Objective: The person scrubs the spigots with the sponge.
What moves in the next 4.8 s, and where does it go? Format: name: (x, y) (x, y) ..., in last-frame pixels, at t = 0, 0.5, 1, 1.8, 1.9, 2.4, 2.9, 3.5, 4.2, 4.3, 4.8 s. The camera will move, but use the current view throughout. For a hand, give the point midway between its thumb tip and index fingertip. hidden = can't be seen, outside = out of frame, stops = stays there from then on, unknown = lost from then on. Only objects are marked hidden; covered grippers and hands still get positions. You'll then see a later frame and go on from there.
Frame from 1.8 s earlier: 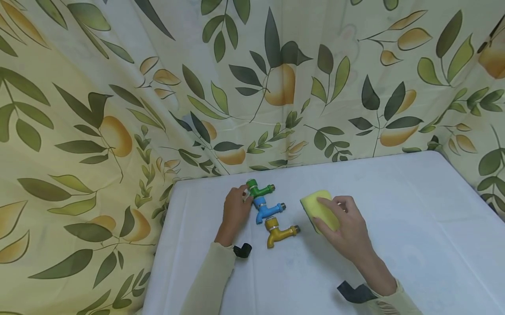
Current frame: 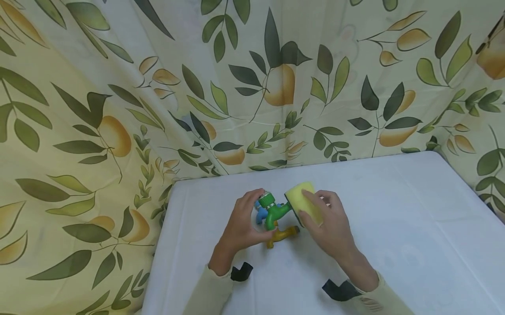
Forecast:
yellow sponge: (304, 202) (300, 206) (297, 215) (304, 209) (306, 210) (315, 210) (312, 210) (302, 214) (308, 204) (303, 215) (303, 230)
green spigot: (274, 211) (283, 219) (282, 224) (285, 225) (284, 223) (282, 219) (283, 219) (283, 226) (286, 225) (284, 228) (280, 221)
left hand: (279, 211) (291, 218) (293, 218) (294, 224) (292, 222) (289, 218) (291, 218) (297, 222) stops
right hand: (310, 205) (304, 211) (301, 221) (309, 217) (311, 216) (320, 212) (315, 217) (310, 217) (310, 214) (309, 220) (308, 230)

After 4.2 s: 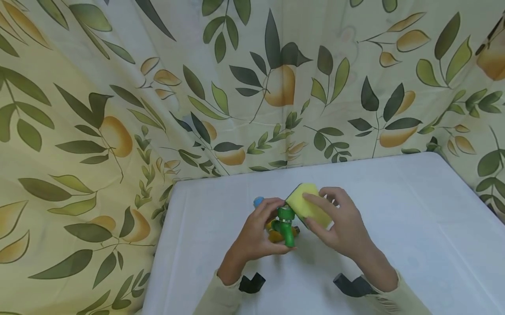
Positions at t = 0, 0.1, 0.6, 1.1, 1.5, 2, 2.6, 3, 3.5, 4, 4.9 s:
yellow sponge: (308, 204) (303, 216) (303, 230) (303, 230) (302, 219) (302, 221) (300, 214) (304, 212) (303, 212) (295, 222) (308, 210)
green spigot: (286, 225) (285, 228) (280, 221) (279, 220) (279, 223) (277, 219) (281, 223) (287, 225) (285, 225) (280, 201) (285, 215)
left hand: (300, 224) (299, 224) (299, 223) (299, 221) (299, 220) (294, 212) (296, 215) (288, 218) (288, 215) (286, 212) (283, 212)
right hand: (310, 214) (309, 220) (308, 230) (308, 231) (308, 229) (308, 221) (306, 215) (310, 213) (309, 213) (302, 222) (312, 213)

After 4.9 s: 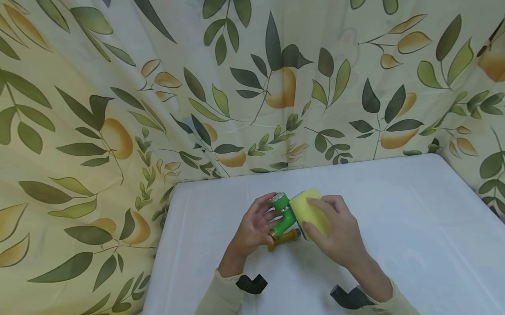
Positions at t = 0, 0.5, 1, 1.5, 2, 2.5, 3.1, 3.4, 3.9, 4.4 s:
yellow sponge: (309, 212) (307, 209) (297, 231) (302, 213) (302, 211) (307, 207) (305, 220) (304, 219) (314, 204) (310, 209)
green spigot: (286, 217) (290, 225) (285, 205) (288, 229) (288, 228) (288, 227) (282, 213) (282, 213) (283, 215) (276, 206)
left hand: (283, 214) (289, 218) (288, 214) (293, 219) (296, 219) (301, 226) (294, 215) (293, 215) (287, 206) (276, 201)
right hand: (313, 215) (311, 216) (305, 230) (308, 218) (307, 217) (313, 210) (312, 226) (309, 223) (318, 206) (311, 212)

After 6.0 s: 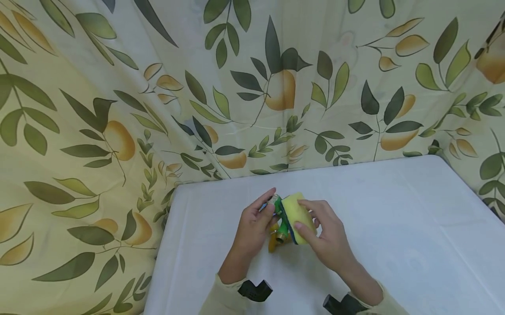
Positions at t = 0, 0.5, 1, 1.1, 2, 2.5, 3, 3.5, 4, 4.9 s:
yellow sponge: (297, 217) (315, 212) (306, 209) (301, 214) (303, 210) (302, 215) (306, 215) (310, 214) (319, 207) (324, 211)
green spigot: (279, 218) (285, 215) (278, 211) (276, 210) (277, 212) (275, 219) (274, 215) (275, 211) (275, 210) (255, 191)
left hand: (285, 197) (287, 204) (289, 209) (289, 209) (288, 213) (281, 206) (281, 207) (280, 206) (278, 201) (262, 178)
right hand: (307, 212) (318, 209) (307, 212) (307, 212) (307, 210) (309, 214) unknown

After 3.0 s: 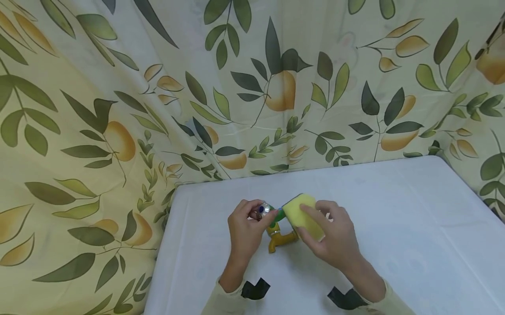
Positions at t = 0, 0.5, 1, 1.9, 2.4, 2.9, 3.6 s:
yellow sponge: (307, 215) (310, 215) (320, 207) (324, 212) (323, 213) (320, 215) (325, 198)
green spigot: (274, 215) (275, 212) (276, 211) (255, 192) stops
left hand: (281, 208) (280, 207) (278, 202) (262, 178) (264, 182) (263, 184) (252, 186)

